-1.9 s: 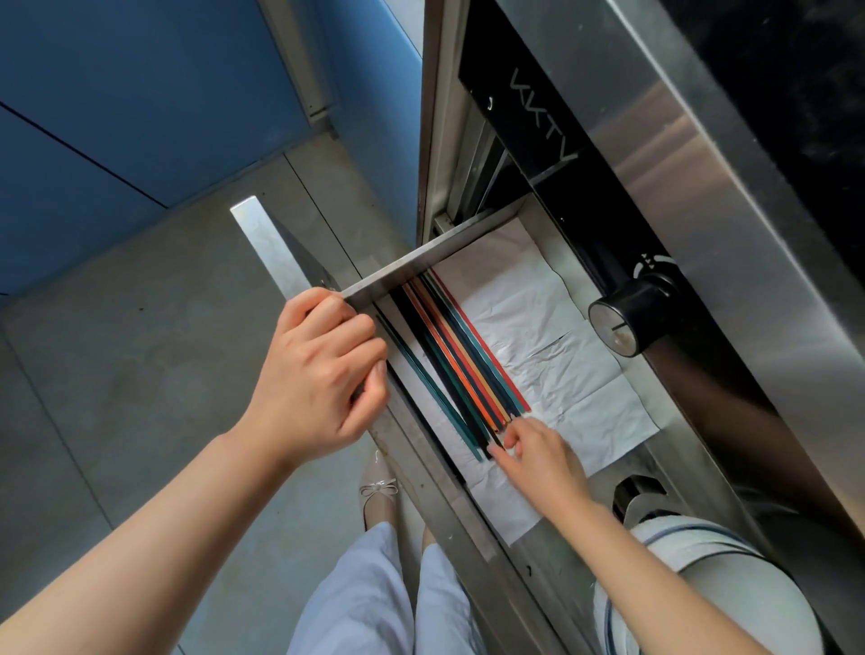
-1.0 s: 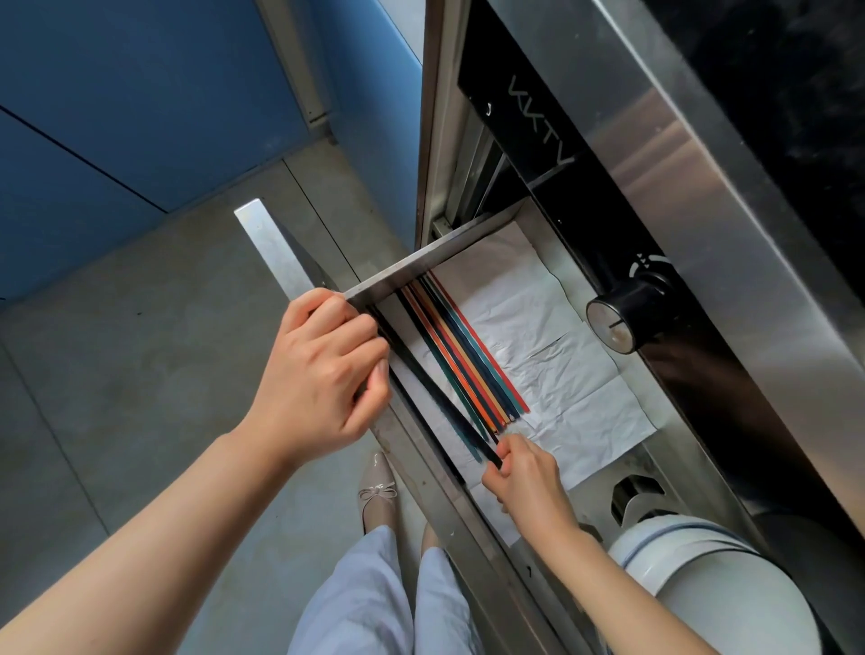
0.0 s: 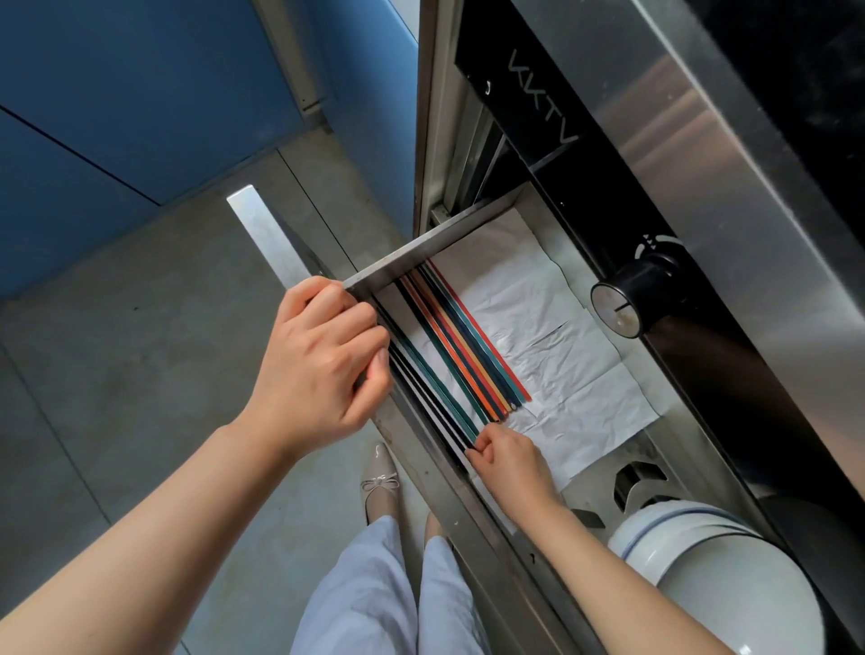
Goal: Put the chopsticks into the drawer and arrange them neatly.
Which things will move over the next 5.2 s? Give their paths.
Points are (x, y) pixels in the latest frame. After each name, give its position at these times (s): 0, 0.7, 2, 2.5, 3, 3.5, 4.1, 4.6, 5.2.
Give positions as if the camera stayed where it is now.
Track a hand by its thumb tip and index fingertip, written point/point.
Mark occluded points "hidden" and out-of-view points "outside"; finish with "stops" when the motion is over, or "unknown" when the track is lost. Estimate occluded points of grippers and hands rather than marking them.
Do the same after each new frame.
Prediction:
black chopstick: (445, 357) (445, 357) (437, 398) (433, 401) (438, 396) (435, 388) stops
right hand: (467, 448)/(477, 449) (469, 440)/(474, 445) (499, 466)/(502, 466) (484, 470)/(488, 469) (492, 470)/(493, 468) (475, 452)/(483, 453) (467, 452)/(473, 436) (467, 358)/(475, 314) (420, 396)/(406, 349)

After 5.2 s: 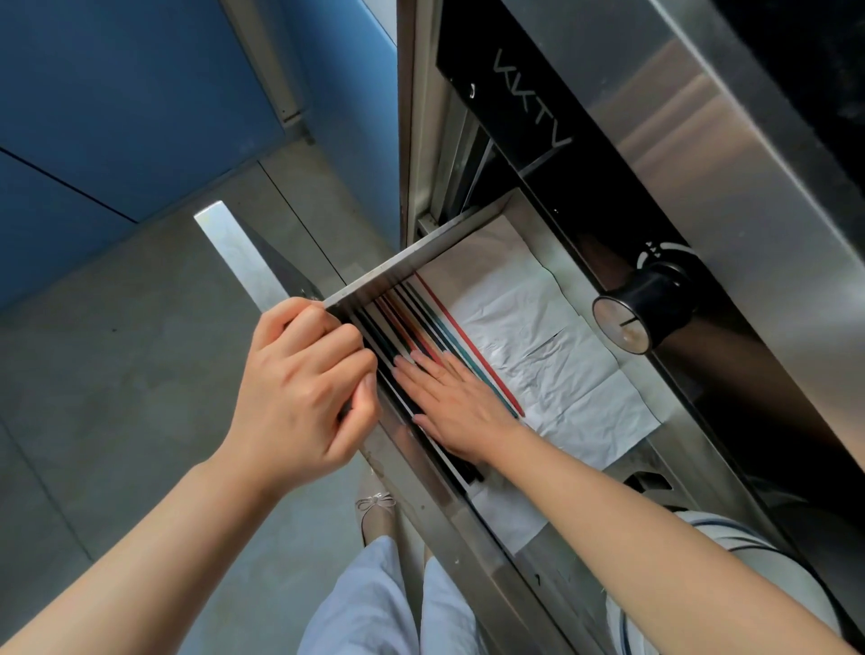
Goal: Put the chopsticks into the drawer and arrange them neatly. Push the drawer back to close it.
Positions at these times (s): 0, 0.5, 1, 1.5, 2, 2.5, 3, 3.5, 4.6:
stainless steel drawer: (514, 438) (514, 433) (515, 433) (513, 430) (512, 434) (513, 434) (516, 434) (555, 468) outside
bunch of colorful chopsticks: (447, 362) (440, 359) (434, 364) (435, 365) (433, 366) (443, 363) (449, 362) (452, 364) (459, 378)
left hand: (359, 350)/(345, 376) (361, 351)/(346, 377) (360, 350)/(345, 376) (358, 350)/(346, 378) (359, 350)/(345, 376) (361, 351)/(346, 377) (360, 352)/(344, 376) (376, 358)/(354, 386) (315, 408)/(330, 407)
right hand: (414, 413)/(398, 364) (414, 409)/(405, 352) (408, 390)/(420, 327) (410, 366)/(429, 308) (401, 386)/(413, 327) (392, 381)/(400, 326) (394, 391)/(404, 332) (423, 407)/(435, 347) (567, 585)/(562, 540)

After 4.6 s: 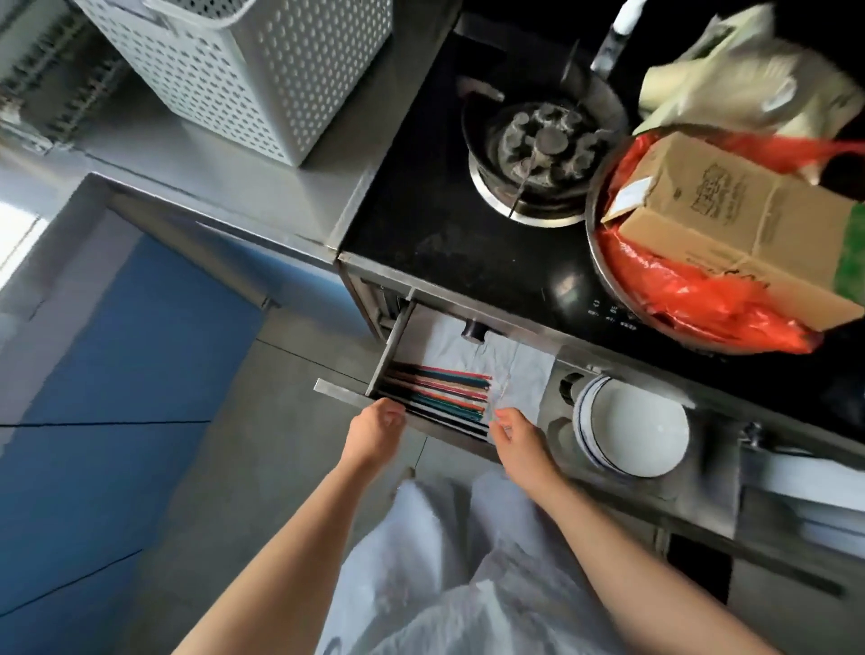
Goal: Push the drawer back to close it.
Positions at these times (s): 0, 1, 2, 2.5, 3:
stainless steel drawer: (561, 421) (553, 422) (569, 382) (567, 372) (570, 368)
left hand: (398, 419)/(401, 419) (404, 425)/(410, 425) (435, 339)/(440, 343) (441, 324)/(446, 327) (449, 334)/(455, 328)
right hand: (494, 424)/(494, 416) (555, 467)/(525, 476) (581, 399)/(562, 391) (576, 388)/(575, 370) (571, 386)/(574, 366)

